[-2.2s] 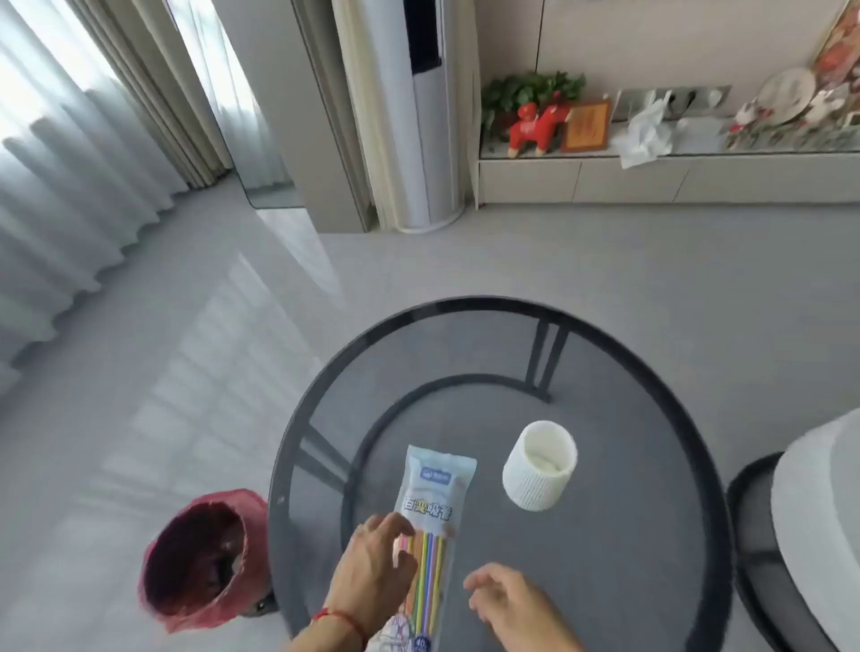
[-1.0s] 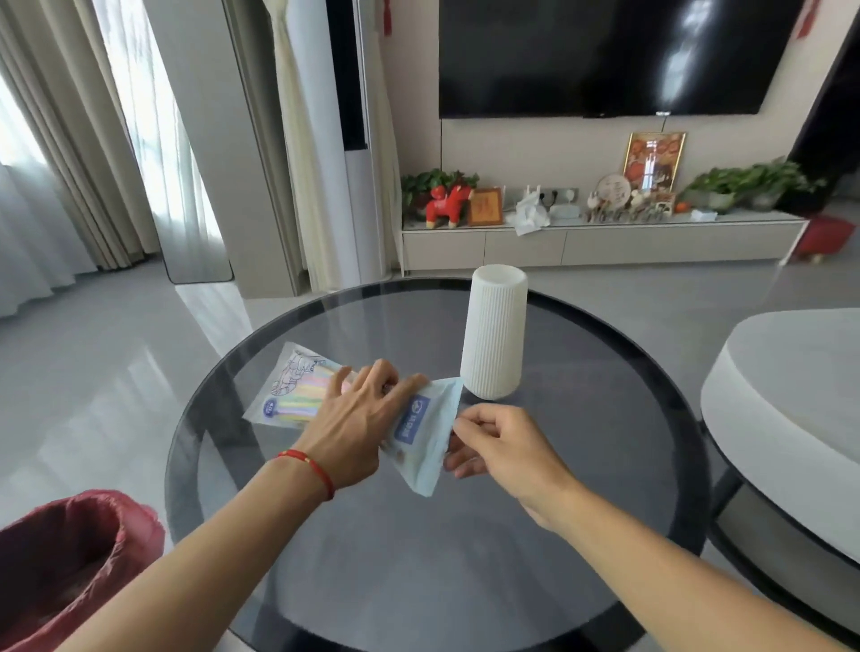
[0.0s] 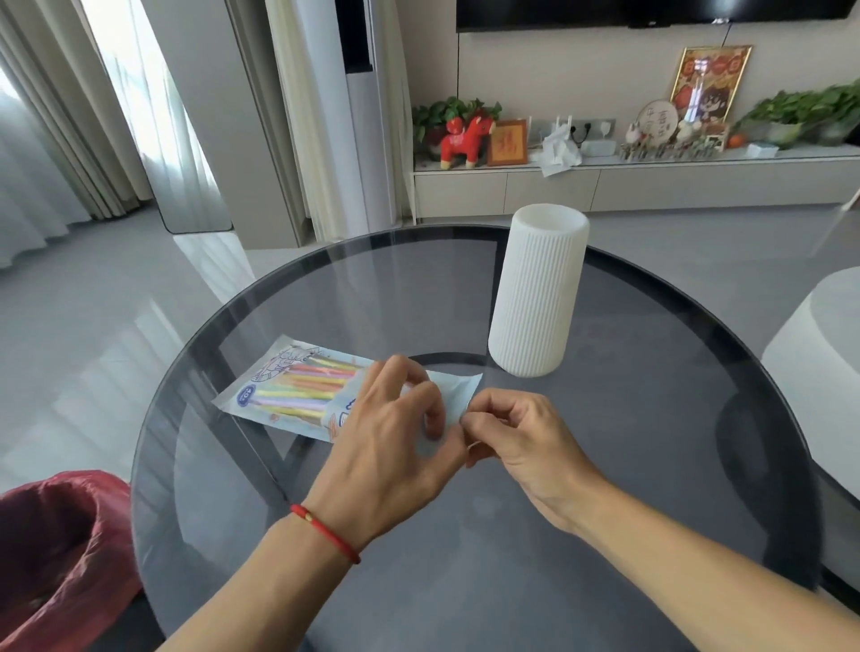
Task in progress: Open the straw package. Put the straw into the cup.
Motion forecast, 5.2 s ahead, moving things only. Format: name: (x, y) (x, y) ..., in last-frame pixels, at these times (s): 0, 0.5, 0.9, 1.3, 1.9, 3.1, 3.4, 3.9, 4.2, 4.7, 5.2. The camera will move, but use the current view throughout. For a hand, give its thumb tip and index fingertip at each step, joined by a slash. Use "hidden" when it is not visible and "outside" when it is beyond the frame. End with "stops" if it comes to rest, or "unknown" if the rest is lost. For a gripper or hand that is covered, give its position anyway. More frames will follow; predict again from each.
light blue straw package: (349, 399) (345, 405) (340, 420) (348, 423) (339, 419) (310, 430) (305, 430) (279, 436) (294, 446) (280, 458) (285, 460)
bunch of yellow, green and orange straws: hidden hidden hidden hidden hidden (366, 426) (375, 421) (462, 376) (511, 375) (649, 247) (590, 326)
left hand: (471, 421)/(431, 432) (447, 436)/(439, 445) (449, 441)/(442, 447) (437, 421)/(446, 405) (443, 494)/(446, 377) (427, 455)/(418, 369) (429, 452)/(416, 372) (379, 418)/(400, 378) (406, 435)/(418, 393) (417, 454)/(407, 397) (426, 457)/(419, 394)
right hand: (465, 421)/(459, 442) (455, 435)/(449, 452) (451, 438)/(455, 458) (469, 445)/(490, 460) (476, 403)/(481, 407) (442, 436)/(439, 419) (461, 420)/(445, 404) (585, 353)/(520, 381) (488, 370)/(485, 377) (607, 274)/(616, 288) (557, 356)/(577, 385)

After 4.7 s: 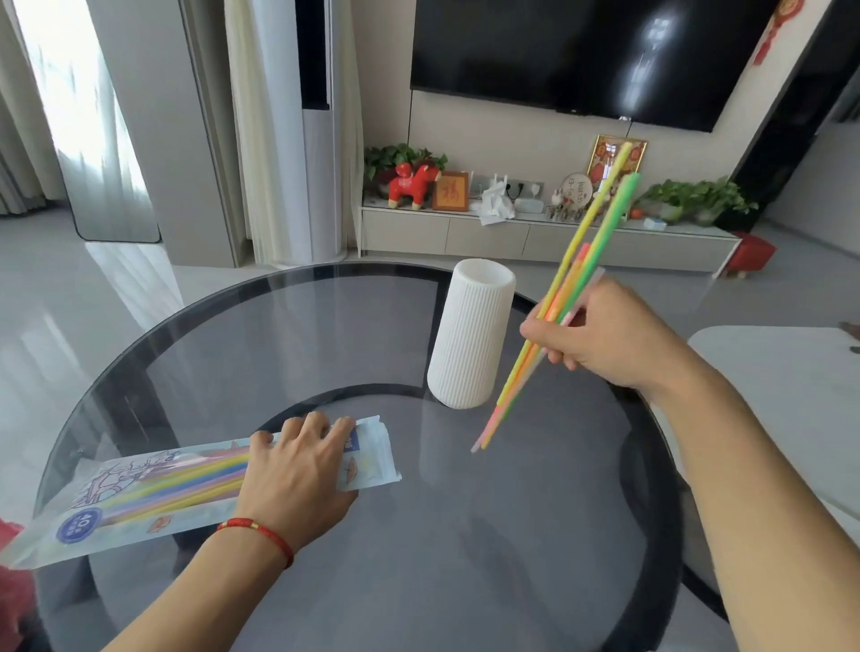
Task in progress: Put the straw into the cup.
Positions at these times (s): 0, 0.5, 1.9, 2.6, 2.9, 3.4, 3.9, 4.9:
light blue straw package: (215, 485) (221, 487) (235, 482) (233, 416) (226, 436) (230, 477) (219, 478) (190, 497)
bunch of yellow, green and orange straws: (559, 302) (515, 364) (495, 293) stops
bunch of red, pink, yellow, purple and blue straws: hidden hidden hidden hidden hidden (339, 452) (383, 433) (447, 402)
left hand: (356, 479)/(350, 424) (365, 481)/(361, 421) (381, 488)/(373, 419) (350, 478)/(384, 401) (336, 489)/(376, 399) (338, 507)/(377, 405) (395, 511)/(375, 413) (378, 454)/(367, 454)
right hand: (526, 322)/(533, 335) (486, 389)/(501, 415) (487, 220)/(508, 209) (422, 440)/(397, 459) (414, 443)/(396, 472) (443, 424)/(431, 426) (491, 404)/(489, 405) (453, 413)/(428, 379)

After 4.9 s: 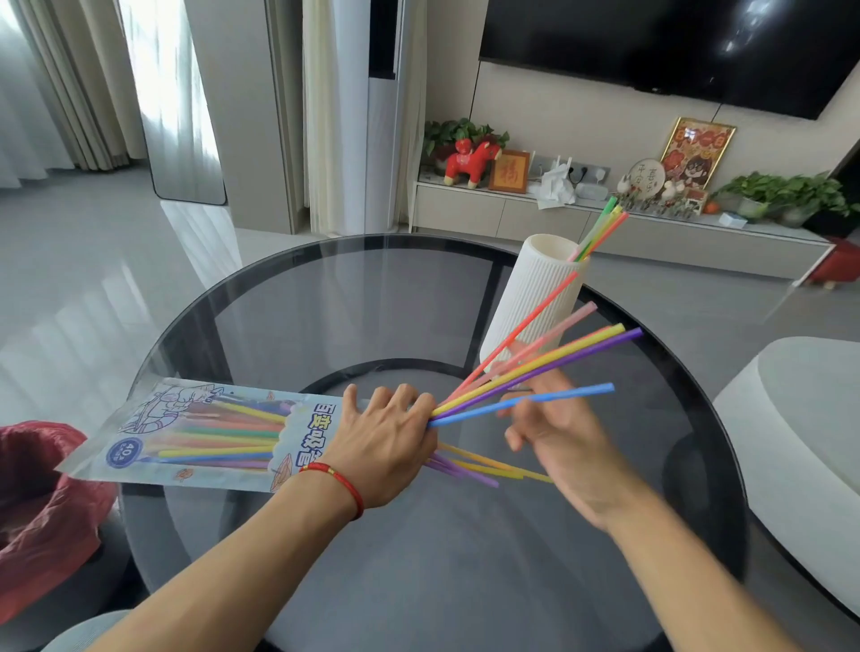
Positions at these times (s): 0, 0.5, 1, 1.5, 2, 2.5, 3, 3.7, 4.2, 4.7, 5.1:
light blue straw package: (253, 438) (261, 441) (265, 438) (264, 440) (264, 439) (262, 440) (250, 435) (250, 433) (243, 432) (219, 438) (227, 446)
bunch of red, pink, yellow, purple and blue straws: (500, 380) (627, 331) (682, 318) (727, 182) (571, 227) (553, 277) stops
bunch of yellow and purple straws: (400, 448) (400, 448) (400, 448) (400, 448) (400, 448) (400, 448) (400, 448) (453, 436) (531, 437) (500, 396) (546, 398)
left hand: (429, 422)/(417, 421) (445, 445)/(438, 432) (446, 441)/(439, 431) (448, 441)/(442, 426) (448, 440)/(441, 425) (448, 442)/(442, 425) (426, 522)/(430, 394) (419, 495)/(428, 390) (470, 461)/(456, 407) (456, 412)/(449, 421) (464, 434)/(465, 370)
right hand: (523, 387)/(490, 353) (563, 337)/(564, 373) (576, 328)/(567, 357) (626, 199)/(606, 222) (562, 204)/(558, 226) (562, 219)/(574, 180) (573, 322)/(563, 326) (455, 440)/(477, 446) (514, 436)/(536, 449) (461, 446)/(501, 480) (527, 389)/(518, 404)

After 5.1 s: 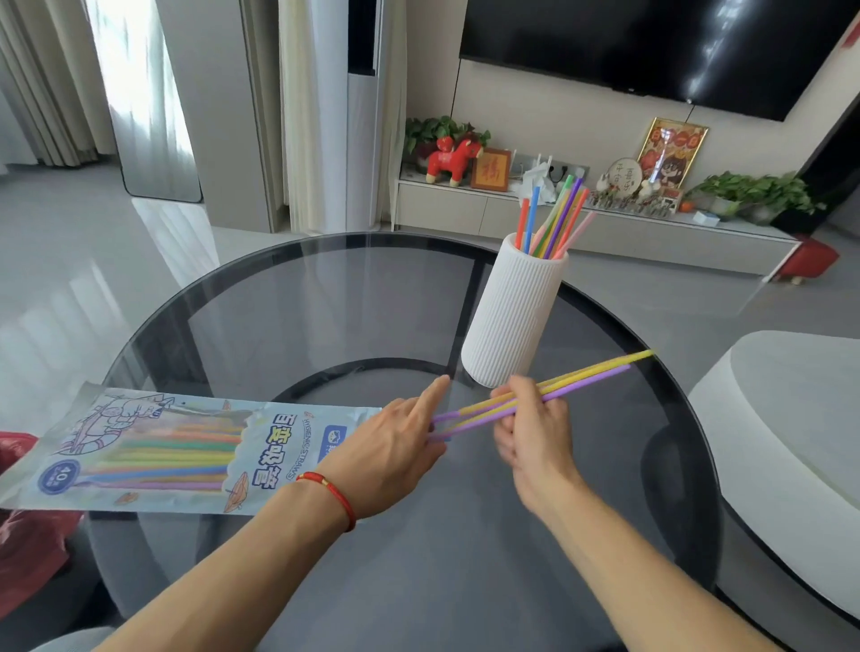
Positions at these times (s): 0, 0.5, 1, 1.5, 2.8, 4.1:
light blue straw package: (199, 453) (199, 455) (198, 453) (203, 457) (213, 456) (263, 429)
bunch of yellow and purple straws: (524, 398) (606, 294) (573, 348) (698, 280) (529, 263) (530, 266)
left hand: (445, 435)/(446, 370) (430, 443)/(444, 382) (427, 442)/(447, 387) (441, 439)/(459, 389) (433, 428)/(455, 393) (425, 481)/(435, 375)
right hand: (508, 388)/(498, 403) (571, 311)/(563, 350) (513, 375)/(510, 405) (589, 287)/(564, 317) (543, 174)/(549, 188) (414, 425)/(426, 426)

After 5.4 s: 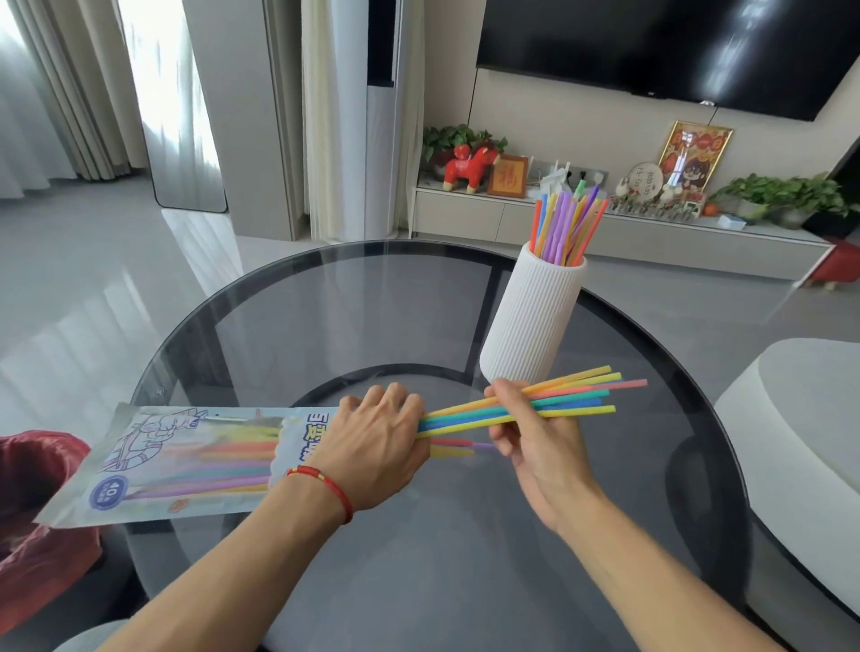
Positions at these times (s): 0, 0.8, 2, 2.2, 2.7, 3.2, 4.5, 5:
light blue straw package: (239, 461) (250, 460) (264, 456) (264, 455) (263, 454) (262, 456) (239, 440) (253, 445)
bunch of blue, teal, yellow and pink straws: (508, 406) (573, 340) (604, 183) (558, 255) (554, 262) (549, 273) stops
bunch of orange, yellow, purple and red straws: hidden (386, 462) (386, 462) (386, 462) (386, 462) (386, 462) (448, 413) (527, 418)
left hand: (427, 430)/(405, 426) (446, 454)/(425, 452) (454, 448)/(439, 453) (454, 450)/(439, 454) (452, 449)/(439, 453) (436, 503)/(438, 420) (436, 415)/(410, 421) (444, 441)/(422, 435)
right hand: (494, 384)/(486, 397) (539, 362)/(546, 389) (550, 216)/(568, 233) (557, 186)/(584, 184) (565, 210)/(565, 162) (453, 473)/(458, 420) (576, 409)/(522, 407) (514, 393)/(500, 413)

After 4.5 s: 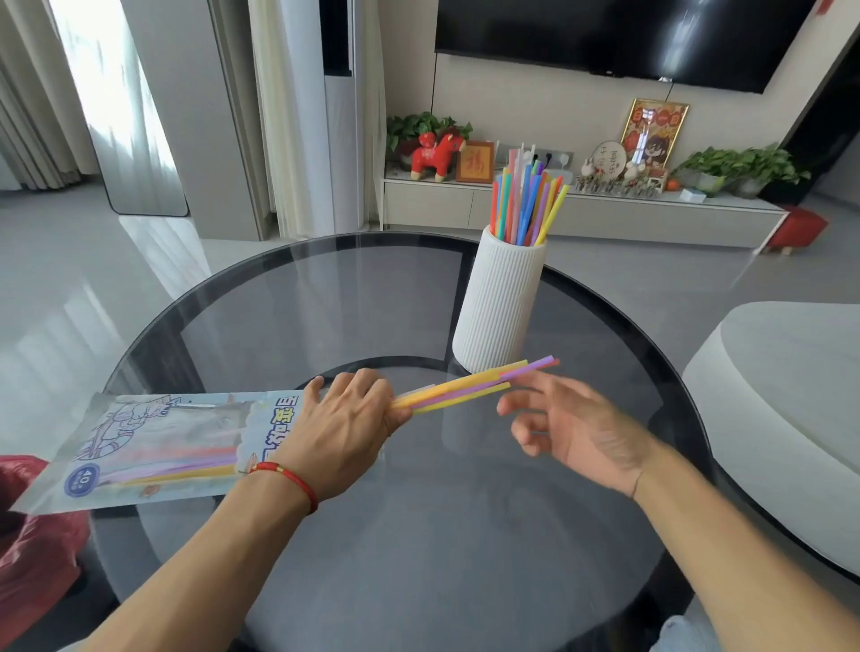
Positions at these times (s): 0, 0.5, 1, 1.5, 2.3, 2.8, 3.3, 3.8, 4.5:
light blue straw package: (208, 445) (225, 449) (225, 457) (220, 453) (219, 453) (218, 454) (240, 455) stops
bunch of orange, yellow, purple and red straws: (419, 399) (499, 397) (606, 348) (538, 298) (527, 342) (536, 333) (651, 221) (605, 119) (512, 245)
left hand: (408, 402)/(385, 411) (420, 427)/(398, 424) (422, 441)/(403, 433) (423, 444)/(410, 425) (423, 445)/(412, 424) (422, 444)/(412, 424) (430, 432)/(430, 428) (426, 431)/(427, 417) (427, 427)/(427, 412)
right hand: (541, 384)/(493, 388) (485, 374)/(472, 396) (595, 318)/(569, 349) (510, 293)/(534, 333) (500, 311)/(516, 353) (507, 316)/(521, 353) (626, 196)/(603, 223) (586, 102)/(571, 151) (502, 185)/(525, 112)

